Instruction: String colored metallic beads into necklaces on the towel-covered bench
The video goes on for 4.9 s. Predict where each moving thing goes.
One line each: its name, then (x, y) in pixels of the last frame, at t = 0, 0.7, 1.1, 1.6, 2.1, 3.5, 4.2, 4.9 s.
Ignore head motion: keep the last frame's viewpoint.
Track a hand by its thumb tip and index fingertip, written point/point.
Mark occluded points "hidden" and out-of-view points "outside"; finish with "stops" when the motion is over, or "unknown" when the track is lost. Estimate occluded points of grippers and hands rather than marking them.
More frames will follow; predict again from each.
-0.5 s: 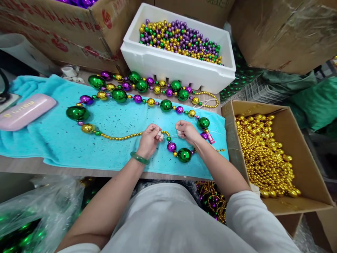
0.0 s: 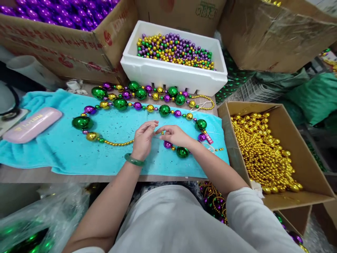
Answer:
green, purple and gold bead necklace: (145, 125) (155, 134) (144, 129) (146, 131) (146, 131) (146, 132) (144, 131) (146, 128)
small thread snips: (212, 149) (212, 149) (212, 149) (206, 145) (187, 157) (194, 147) (207, 150) (207, 150)
left hand: (154, 124)/(155, 127) (160, 122)/(156, 123) (162, 145)/(158, 145) (170, 139)/(166, 140) (174, 143)/(172, 145) (176, 141)/(174, 143) (173, 152)/(185, 143) (170, 144)/(174, 134)
right hand: (159, 137)/(156, 136) (143, 105)/(145, 115) (208, 123)/(205, 124) (206, 145)/(205, 147) (185, 153)/(177, 152) (189, 150)/(189, 146) (204, 166)/(202, 168) (203, 141)/(200, 139)

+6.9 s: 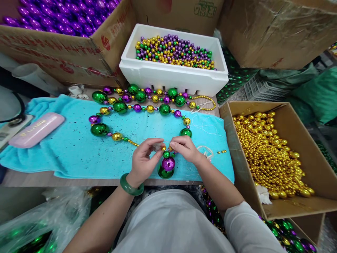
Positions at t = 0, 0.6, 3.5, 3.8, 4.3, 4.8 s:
green, purple and gold bead necklace: (143, 130) (143, 130) hidden outside hidden hidden
pink lighter: (172, 148) (184, 140) (207, 137) stops
right hand: (169, 143)/(176, 153) (180, 140)/(180, 146) unknown

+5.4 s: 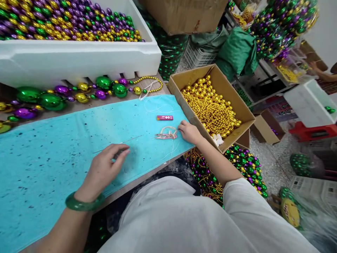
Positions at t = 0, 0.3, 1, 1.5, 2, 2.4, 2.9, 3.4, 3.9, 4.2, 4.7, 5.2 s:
long beading needle: (118, 145) (118, 145) (118, 145) (118, 145) (118, 145) (118, 145) (118, 145) (118, 145) (118, 145) (118, 145) (118, 145) (128, 140)
thin white thread: (158, 107) (178, 124) (191, 118) (166, 107) (156, 115) (166, 115) (204, 105) (188, 122) (194, 118) (181, 104) (149, 107) (153, 103)
left hand: (128, 152)/(130, 149) (167, 131)/(168, 124) (179, 123)/(179, 125) (173, 128)/(173, 129) (171, 124)/(172, 127) (160, 113)/(158, 115) (188, 119)/(185, 123) (176, 126)/(174, 130) (186, 124)/(183, 121) (144, 119)/(141, 116) (126, 142)/(126, 141) (127, 142)/(130, 143)
right hand: (180, 130)/(178, 130) (182, 126)/(181, 127) (210, 112)/(208, 113) (175, 103)/(173, 106) (155, 109)/(153, 110) (178, 119)/(177, 121) (239, 92)/(237, 92) (205, 117)/(201, 117) (211, 106)/(208, 106) (194, 99)/(190, 100) (156, 109)/(152, 109) (158, 103)/(158, 103)

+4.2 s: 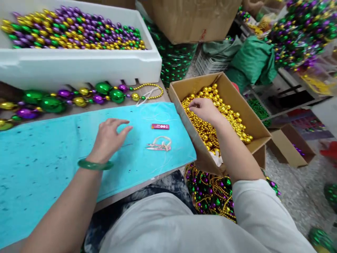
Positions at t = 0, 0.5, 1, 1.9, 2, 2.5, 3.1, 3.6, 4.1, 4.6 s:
long beading needle: (124, 146) (124, 146) (123, 146) (116, 154) (116, 152) (115, 151) (116, 150) (117, 149) stops
thin white thread: (179, 112) (149, 113) (151, 109) (127, 137) (127, 136) (126, 138) stops
left hand: (133, 126)/(132, 123) (113, 150)/(115, 148) (113, 150)/(117, 151) (99, 158)/(104, 148) (99, 158)/(104, 148) (99, 160)/(103, 151) (101, 161)/(107, 151) (102, 159)/(109, 149) (105, 160)/(108, 150) (105, 160)/(109, 150)
right hand: (191, 108)/(188, 109) (150, 116)/(148, 116) (150, 110)/(150, 110) (101, 144)/(105, 145) (101, 145)/(104, 146) (99, 147)/(101, 148) (100, 145)/(103, 147) (99, 145)/(102, 143) (103, 148)/(106, 150) (103, 150)/(106, 151)

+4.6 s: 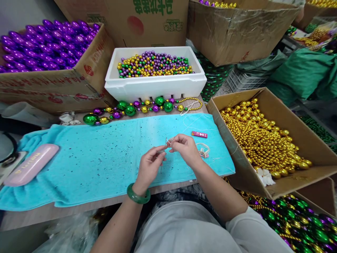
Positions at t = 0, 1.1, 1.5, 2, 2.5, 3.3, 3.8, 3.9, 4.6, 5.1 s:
long beading needle: (165, 146) (165, 148) (165, 148) (165, 147) (168, 147) (163, 126) (171, 128) hidden hidden hidden
thin white thread: (169, 142) (169, 142) (169, 143) (170, 143) (176, 141) (195, 114) (206, 116) (200, 119) hidden hidden
handful of large gold beads: hidden hidden hidden hidden hidden hidden hidden hidden (276, 113) (272, 122)
left hand: (166, 153)/(167, 147) (165, 153)/(168, 147) (165, 152)/(169, 145) (165, 152)/(171, 145) (164, 154)/(171, 146) (162, 129)/(165, 126) (172, 129)/(171, 128) unknown
right hand: (171, 145)/(172, 145) (170, 141)/(172, 141) (168, 140)/(171, 141) (170, 139)/(171, 140) (178, 132)/(177, 133) (231, 96)/(232, 96) (269, 118)/(266, 117) (280, 122)/(278, 121) (277, 131)/(279, 133) (275, 133)/(276, 127)

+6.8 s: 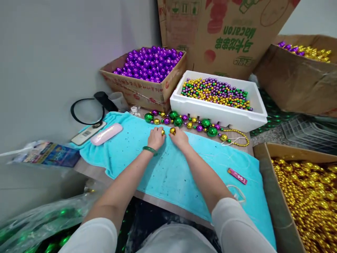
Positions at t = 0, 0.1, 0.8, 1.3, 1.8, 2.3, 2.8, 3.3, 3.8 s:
handful of large green beads: hidden hidden hidden hidden (84, 247) (89, 243) (76, 237) (74, 242) (66, 231)
right hand: (171, 134)/(175, 130) (168, 133)/(172, 129) (184, 127)/(183, 129) (80, 216)/(80, 218) outside/(78, 247) outside/(86, 241) (78, 241)/(72, 235) (78, 243)/(71, 245) (50, 232)/(50, 240)

